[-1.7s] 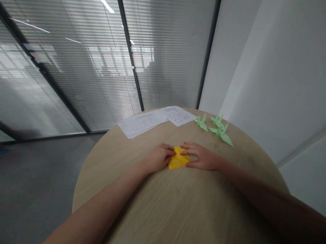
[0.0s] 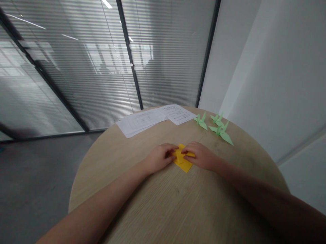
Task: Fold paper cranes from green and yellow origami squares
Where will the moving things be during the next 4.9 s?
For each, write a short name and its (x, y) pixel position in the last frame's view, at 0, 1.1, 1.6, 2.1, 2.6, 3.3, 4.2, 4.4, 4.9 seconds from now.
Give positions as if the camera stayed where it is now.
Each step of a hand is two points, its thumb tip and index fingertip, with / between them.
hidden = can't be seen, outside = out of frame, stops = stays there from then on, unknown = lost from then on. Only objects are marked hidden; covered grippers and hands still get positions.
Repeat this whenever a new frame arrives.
yellow origami paper: (183, 159) (185, 157) (185, 157) (184, 157) (180, 156) (181, 156) (179, 153) stops
left hand: (173, 158)/(180, 151) (177, 162)/(180, 164) (178, 162)/(181, 159) (177, 163)/(180, 157) (170, 154)/(176, 154) (178, 160)/(177, 159) (183, 165)/(174, 152) (183, 165)/(174, 150) (175, 154)/(171, 147)
right hand: (185, 157)/(182, 155) (195, 153)/(195, 155) (195, 152)/(194, 155) (192, 155)/(188, 156) (189, 162)/(186, 161) (183, 157)/(181, 155) (182, 160)/(181, 149) (181, 160)/(181, 147) (180, 158)/(182, 145)

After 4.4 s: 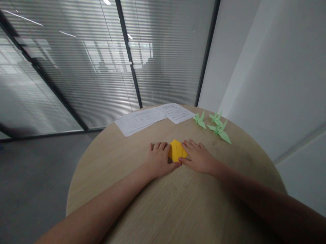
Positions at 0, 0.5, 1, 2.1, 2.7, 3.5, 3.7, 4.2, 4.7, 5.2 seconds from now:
yellow origami paper: (177, 152) (177, 150) (177, 152) (178, 156) (178, 157) (177, 162) (178, 163) (178, 158) (179, 159) (179, 161)
left hand: (181, 163)/(173, 149) (174, 152)/(169, 146) (170, 147)/(170, 147) (174, 147)/(175, 145) (173, 147)/(175, 149) (176, 151)/(175, 154) (175, 151)/(174, 157) (168, 145)/(165, 150) (174, 149)/(172, 155) (174, 149)/(174, 156)
right hand: (180, 158)/(180, 145) (178, 157)/(181, 144) (181, 148)/(184, 145) (179, 147)/(177, 144) (182, 148)/(179, 150) (177, 151)/(184, 156) stops

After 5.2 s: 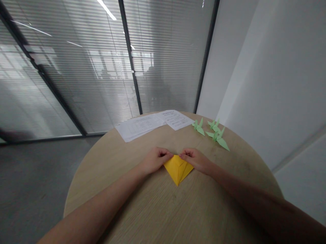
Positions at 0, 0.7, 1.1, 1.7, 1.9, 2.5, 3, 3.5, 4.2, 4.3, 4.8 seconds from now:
yellow origami paper: (178, 167) (175, 162) (177, 162) (179, 165) (179, 164) (175, 161) (173, 161) (176, 159) (177, 159) (176, 159) (175, 156)
left hand: (174, 156)/(174, 162) (163, 145)/(164, 151) (165, 147)/(168, 148) (170, 156)/(168, 156) (171, 154)/(165, 154) (166, 151)/(166, 152) (170, 150)/(171, 149) (171, 154)/(174, 147) (167, 162)/(178, 148) (166, 162)/(177, 148) (163, 156)/(172, 145)
right hand: (177, 157)/(184, 161) (181, 153)/(184, 156) (181, 152)/(184, 155) (181, 151)/(185, 156) (181, 150)/(183, 156) (181, 153)/(181, 150) (180, 156)/(176, 150) (180, 153)/(178, 151) (180, 156)/(182, 150) (181, 156)/(181, 150) (185, 158)/(181, 149)

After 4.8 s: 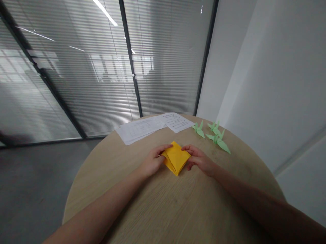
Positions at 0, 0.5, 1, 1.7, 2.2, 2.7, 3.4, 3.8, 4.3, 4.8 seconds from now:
yellow origami paper: (176, 159) (176, 157) (176, 160) (179, 163) (177, 163) (175, 160) (178, 160) (179, 161) (179, 164) (177, 172)
left hand: (164, 159)/(173, 147) (164, 160)/(172, 146) (168, 156)/(174, 148) (177, 156)/(180, 154) (171, 153)/(172, 150) (168, 153)/(173, 151) (168, 157)/(173, 154) (169, 158)/(176, 156) (172, 158)/(177, 150) (175, 157)/(176, 157)
right hand: (186, 161)/(182, 152) (185, 158)/(180, 149) (182, 157)/(182, 153) (180, 155)/(179, 152) (187, 147)/(181, 149) (181, 155)/(177, 150) (182, 154)/(177, 150) (184, 150)/(176, 150) (179, 157)/(175, 155) (177, 165)/(176, 168)

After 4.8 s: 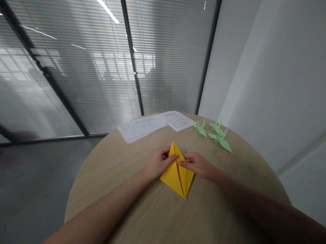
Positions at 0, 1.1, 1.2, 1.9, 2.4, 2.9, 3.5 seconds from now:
yellow origami paper: (178, 170) (180, 162) (179, 163) (182, 161) (187, 150) (188, 148) (182, 162)
left hand: (177, 156)/(177, 156) (176, 155)/(174, 159) (176, 155)/(172, 161) (178, 158)/(173, 162) (182, 164)/(177, 167) (173, 156)/(172, 159) (177, 157)/(176, 154)
right hand: (178, 164)/(177, 166) (181, 154)/(179, 159) (180, 156)/(178, 161) (180, 155)/(179, 156) (188, 145)/(185, 145) (191, 144)/(189, 142) (180, 157)/(179, 156)

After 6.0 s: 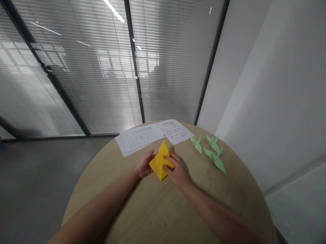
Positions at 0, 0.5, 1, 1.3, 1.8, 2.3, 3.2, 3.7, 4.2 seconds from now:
yellow origami paper: (161, 161) (162, 160) (164, 164) (162, 164) (164, 165) (162, 162) (163, 164) (168, 162) (169, 163)
left hand: (156, 151)/(163, 158) (160, 161)/(163, 157) (165, 161)/(168, 164) (165, 160)/(166, 163) (166, 164)/(169, 165) (165, 161)/(166, 164) (165, 162)/(167, 165) (163, 160)/(161, 157) (160, 164)/(165, 163)
right hand: (165, 167)/(163, 157) (168, 165)/(170, 158) (171, 165)/(174, 167) (171, 164)/(170, 165) (167, 166)/(173, 162) (166, 167)/(168, 171) (170, 161)/(168, 162) (170, 161)/(170, 162) (171, 160)/(170, 160)

